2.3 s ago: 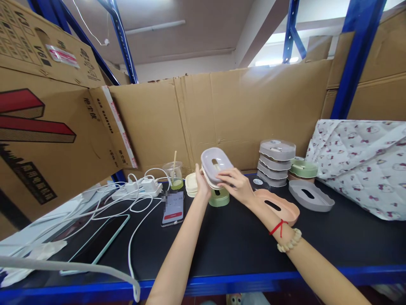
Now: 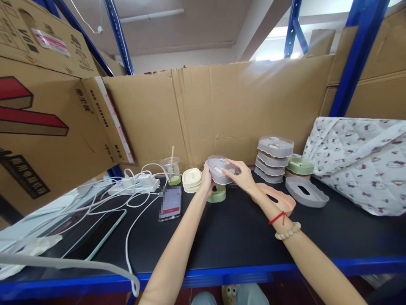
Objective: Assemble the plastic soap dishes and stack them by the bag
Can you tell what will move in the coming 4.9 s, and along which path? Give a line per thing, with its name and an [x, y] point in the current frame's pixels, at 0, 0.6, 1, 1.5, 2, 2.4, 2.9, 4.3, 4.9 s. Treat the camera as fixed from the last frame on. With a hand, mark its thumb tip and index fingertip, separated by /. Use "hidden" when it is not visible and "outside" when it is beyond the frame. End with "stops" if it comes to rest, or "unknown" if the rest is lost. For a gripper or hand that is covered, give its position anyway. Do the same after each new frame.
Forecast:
lilac soap dish shell: [220, 170] [217, 166] [252, 133] [282, 145] [304, 154] stops
green soap dish shell: [217, 194] [217, 194] [217, 194] [217, 194] [217, 194] [220, 183] [222, 187] [228, 194] [228, 194]
cream soap dish insert: [192, 177] [192, 177] [192, 177] [192, 177] [192, 177] [192, 177] [192, 177] hidden [217, 166]
clear plastic lid with sticker: [225, 167] [219, 163] [254, 134] [283, 143] [304, 150] stops
clear plastic lid with sticker: [233, 176] [233, 176] [233, 176] [233, 176] [233, 176] [233, 173] [235, 173] [238, 158] [221, 165]
white patterned quilted bag: [360, 163] [360, 163] [360, 163] [360, 163] [370, 162] [361, 163] stops
left hand: [206, 164]/[215, 163] [213, 160]/[212, 159] [205, 154]/[211, 154] [209, 180]/[206, 177] [211, 188]/[207, 180] [208, 186]/[211, 181] [215, 188]/[214, 179] unknown
right hand: [221, 170]/[222, 161] [219, 171]/[224, 154] [257, 142]/[269, 125] unknown

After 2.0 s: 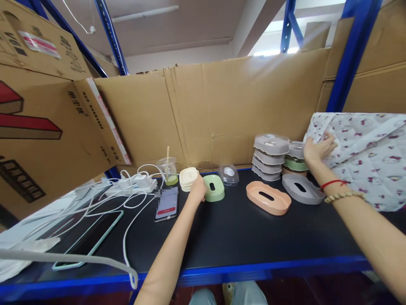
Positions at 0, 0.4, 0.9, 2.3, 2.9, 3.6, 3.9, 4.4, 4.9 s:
cream soap dish insert: [188, 176] [188, 176] [188, 176] hidden [211, 166] [213, 170] [212, 172] [209, 165] [195, 167]
clear plastic lid with sticker: [229, 174] [229, 172] [231, 172] [233, 156] [215, 164] [214, 172] [214, 172] [214, 166] [244, 174]
right hand: [278, 143]/[276, 137] [225, 176]/[226, 166] [227, 172]/[229, 166] [231, 160]/[234, 153] [208, 177]/[209, 167] [214, 164]/[216, 169] [214, 165]/[215, 171] [209, 177]/[219, 153] [237, 175]/[238, 169]

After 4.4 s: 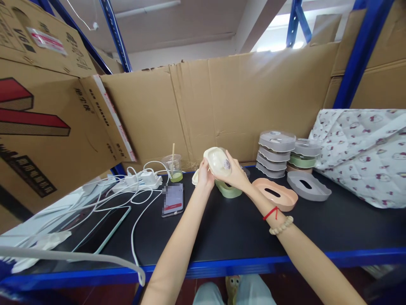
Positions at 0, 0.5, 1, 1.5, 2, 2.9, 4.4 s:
green soap dish shell: [229, 189] [229, 189] [228, 179] [221, 166] [228, 174] [210, 166] [216, 170]
cream soap dish insert: [216, 161] [201, 163] [197, 162] hidden hidden [215, 178] hidden
clear plastic lid with sticker: [221, 163] [250, 171] [252, 171] [254, 171] [256, 172] [254, 172] [221, 164]
left hand: [205, 157]/[208, 158] [182, 158]/[192, 158] [186, 159]/[191, 159] unknown
right hand: [215, 174]/[225, 150] [242, 171]/[243, 166] [231, 173]/[235, 174] [229, 160]/[226, 159] [228, 167]/[231, 163] [247, 179]/[248, 166] [217, 169]/[217, 161]

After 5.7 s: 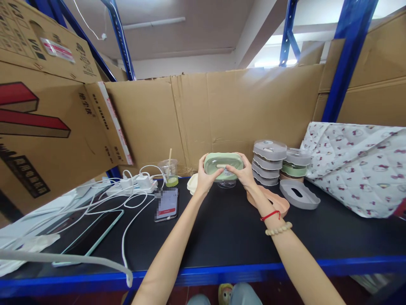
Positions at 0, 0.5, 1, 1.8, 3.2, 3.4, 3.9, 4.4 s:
green soap dish shell: [223, 166] [223, 167] [226, 200] [223, 199] [224, 200] [223, 198] [269, 151] [295, 145]
clear plastic lid with sticker: [224, 165] [225, 167] [227, 192] [224, 193] [224, 192] [225, 191] [273, 146] [296, 141]
left hand: [224, 168]/[209, 156] [218, 162]/[209, 158] [225, 182]/[215, 191] [213, 206]/[215, 185] [218, 190]/[217, 190] [217, 189]/[216, 188] [199, 165]/[202, 166] [200, 171]/[202, 169]
right hand: [225, 164]/[231, 156] [227, 159]/[231, 150] [224, 204]/[218, 185] [223, 193]/[220, 185] [229, 215]/[217, 184] [231, 214]/[218, 183] [266, 168]/[272, 141] [285, 146]/[297, 140]

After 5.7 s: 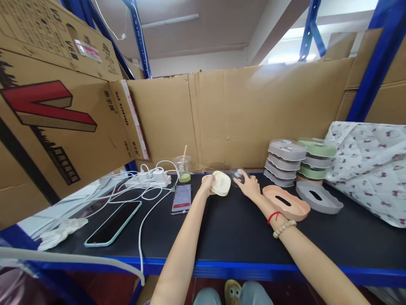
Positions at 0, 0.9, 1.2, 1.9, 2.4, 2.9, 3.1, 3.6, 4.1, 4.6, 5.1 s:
peach soap dish shell: [285, 202] [278, 196] [240, 172] [237, 183] [232, 178] [231, 177] [231, 177] [228, 174] [228, 177] [230, 178] [233, 177]
cream soap dish insert: [220, 183] [224, 177] [232, 190] hidden hidden hidden hidden hidden hidden hidden hidden
clear plastic lid with sticker: [239, 175] [254, 178] hidden hidden hidden hidden hidden hidden [248, 177] [243, 168] [235, 172]
left hand: [214, 179]/[217, 177] [217, 177]/[215, 174] [223, 171]/[224, 171] [236, 167]/[233, 169] [225, 162]/[225, 167] [220, 161]/[223, 166] [219, 162]/[222, 167] [224, 168]/[224, 171] [222, 172]/[224, 173] [222, 169]/[228, 172] [222, 168]/[232, 171]
right hand: [235, 179]/[239, 171] [271, 202]/[273, 200] [240, 163]/[241, 165] [238, 169]/[238, 167] [234, 173]/[234, 171] [233, 174]/[232, 174] [233, 175]/[232, 174] [236, 173]/[235, 172] [245, 184]/[248, 175] [238, 174]/[241, 166] [230, 182]/[233, 169]

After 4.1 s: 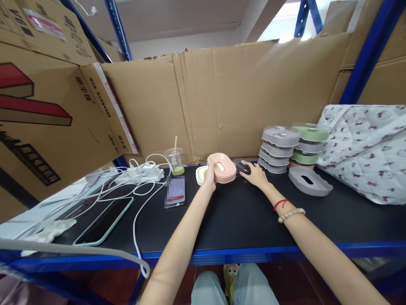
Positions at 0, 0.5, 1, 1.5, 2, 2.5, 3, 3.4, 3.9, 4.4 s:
peach soap dish shell: [221, 168] [224, 168] [227, 167] [226, 163] [229, 169] [229, 171] [230, 169] [240, 154] [322, 117] [309, 120]
clear plastic lid with sticker: [242, 166] [237, 157] [228, 162] [226, 159] [229, 163] [229, 164] [229, 162] [240, 147] [323, 110] [311, 115]
white patterned quilted bag: [366, 151] [366, 151] [366, 151] [366, 151] [366, 151] [366, 151] [366, 151] [366, 151] [366, 151] outside
left hand: [215, 162]/[217, 163] [216, 160]/[221, 162] [215, 159]/[226, 161] [220, 154]/[220, 156] [218, 155]/[218, 161] [221, 158]/[216, 160] [221, 157]/[220, 161] [202, 150]/[213, 151] [208, 156]/[212, 154] [204, 162]/[204, 161]
right hand: [239, 174]/[242, 164] [231, 164]/[235, 156] [223, 172]/[227, 159] [229, 161]/[229, 159] [236, 159]/[232, 160] [236, 160]/[232, 159] [236, 160]/[233, 159] [256, 146]/[245, 139] [327, 104]/[338, 98] [319, 111]/[335, 107]

